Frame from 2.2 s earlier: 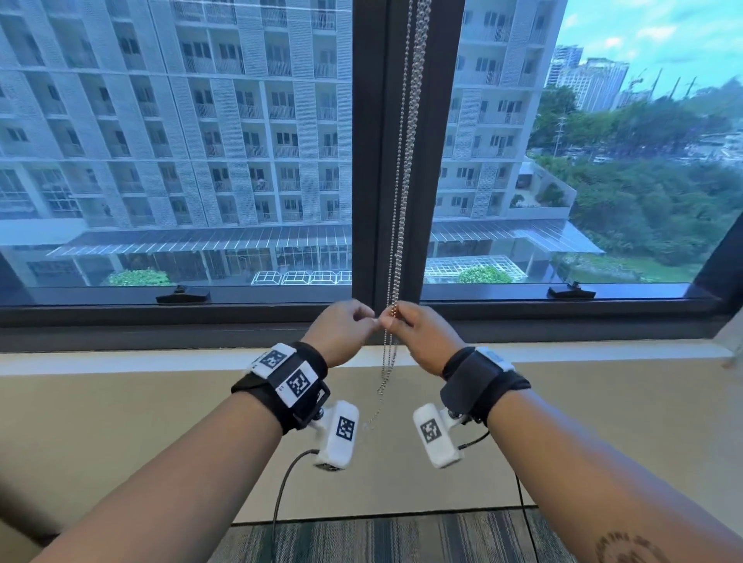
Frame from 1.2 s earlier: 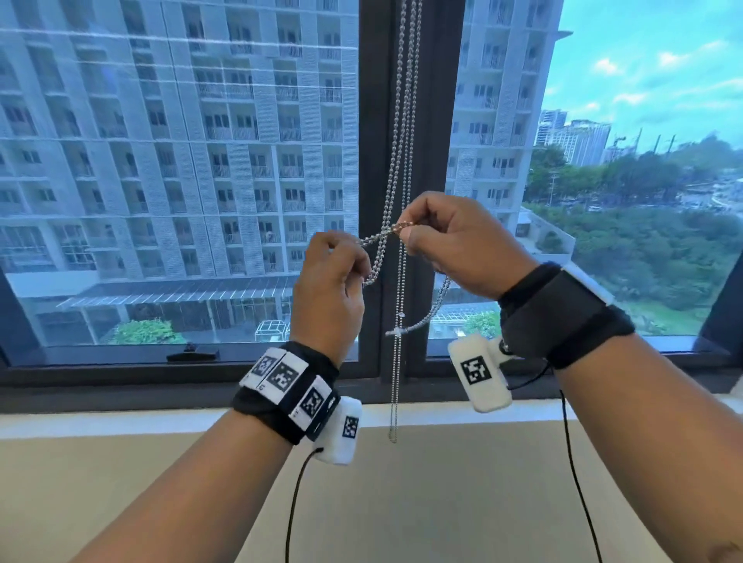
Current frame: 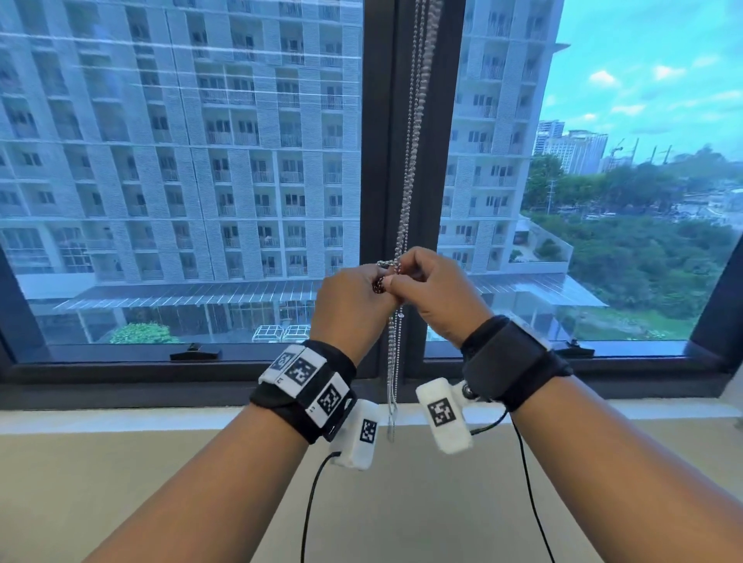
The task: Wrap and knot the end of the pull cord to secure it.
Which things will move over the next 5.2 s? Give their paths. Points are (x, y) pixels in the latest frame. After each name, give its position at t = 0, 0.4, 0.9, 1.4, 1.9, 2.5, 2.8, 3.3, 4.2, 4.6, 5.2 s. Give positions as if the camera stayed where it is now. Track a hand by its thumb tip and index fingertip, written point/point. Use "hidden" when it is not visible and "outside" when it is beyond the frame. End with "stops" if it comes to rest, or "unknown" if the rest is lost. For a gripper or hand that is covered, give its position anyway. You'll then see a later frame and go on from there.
thick silver beaded pull cord: (397, 258) (396, 264) (398, 262) (398, 262) (401, 281) (405, 283) (410, 298) (413, 253) (383, 120) (376, 134) (414, 127)
left hand: (401, 288)/(404, 284) (393, 273)/(388, 285) (371, 253)/(380, 273) (363, 251)/(378, 266) (384, 283)/(394, 298) (404, 347)/(419, 323) (390, 361)/(396, 353) (382, 314)/(417, 293) (364, 158)/(373, 132) (325, 142)/(336, 159) (413, 197)/(392, 204)
right hand: (384, 279)/(392, 281) (402, 285)/(402, 270) (405, 294)/(404, 288) (404, 291)/(403, 291) (397, 305)/(397, 305) (402, 292)/(402, 308) (397, 317)/(392, 335) (386, 330)/(385, 325) (397, 118)/(404, 123) (383, 108)/(385, 124) (422, 125)/(417, 124)

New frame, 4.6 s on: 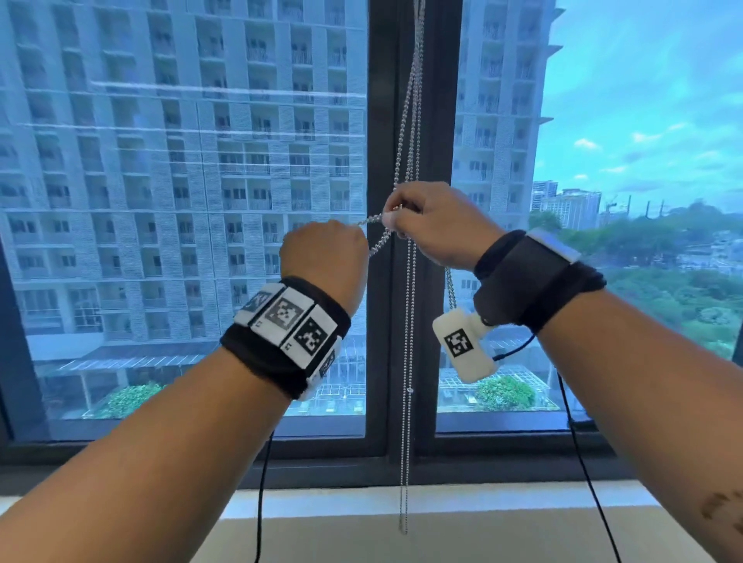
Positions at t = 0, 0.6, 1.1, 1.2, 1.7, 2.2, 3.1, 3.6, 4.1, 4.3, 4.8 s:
thick silver beaded pull cord: (381, 232) (415, 226) (422, 218) (419, 225) (395, 228) (399, 243) (392, 260) (395, 261) (411, 263) (416, 270) (413, 305)
left hand: (335, 240)/(344, 253) (416, 289)/(397, 296) (459, 293)/(416, 297) (457, 289)/(406, 297) (418, 213)/(385, 268) (415, 281)/(400, 241) (386, 287)/(390, 270) (377, 291)/(377, 295) (402, 297)/(416, 295) (401, 315)/(412, 325) (395, 344)/(403, 342)
right hand: (387, 211)/(388, 224) (422, 222)/(418, 222) (423, 213)/(416, 213) (424, 207)/(417, 207) (404, 225)/(402, 230) (410, 246)/(401, 239) (418, 294)/(397, 257) (404, 302)/(400, 272) (407, 273)/(387, 299) (410, 281)/(386, 290) (397, 322)/(389, 345)

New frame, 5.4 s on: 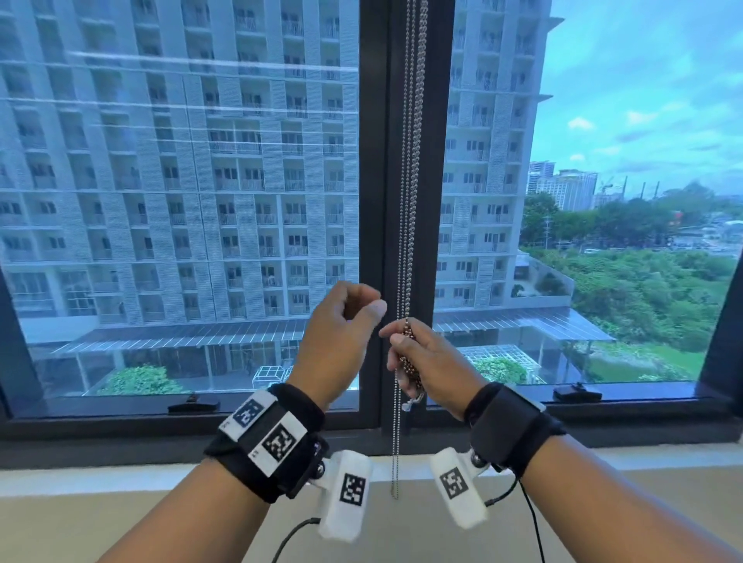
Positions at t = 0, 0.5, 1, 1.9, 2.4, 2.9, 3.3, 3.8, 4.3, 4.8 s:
thick silver beaded pull cord: (407, 302) (404, 192) (377, 137) (368, 168) (363, 174) (369, 178) (367, 171) (370, 163) (379, 162) (371, 176)
left hand: (376, 302)/(380, 297) (399, 221)/(405, 204) (314, 129)/(323, 146) (393, 183)/(388, 202) (396, 182)/(386, 200) (387, 197)/(388, 199) (385, 199)/(389, 201) (382, 191)/(382, 189) (392, 191)/(377, 193) (382, 197)/(384, 205)
right hand: (392, 336)/(381, 339) (411, 197)/(421, 213) (355, 85)/(365, 99) (371, 182)/(377, 170) (394, 176)/(367, 177) (385, 187)/(372, 168) (381, 183)/(377, 158) (383, 201)/(381, 170) (382, 190)/(391, 201) (390, 226)/(396, 221)

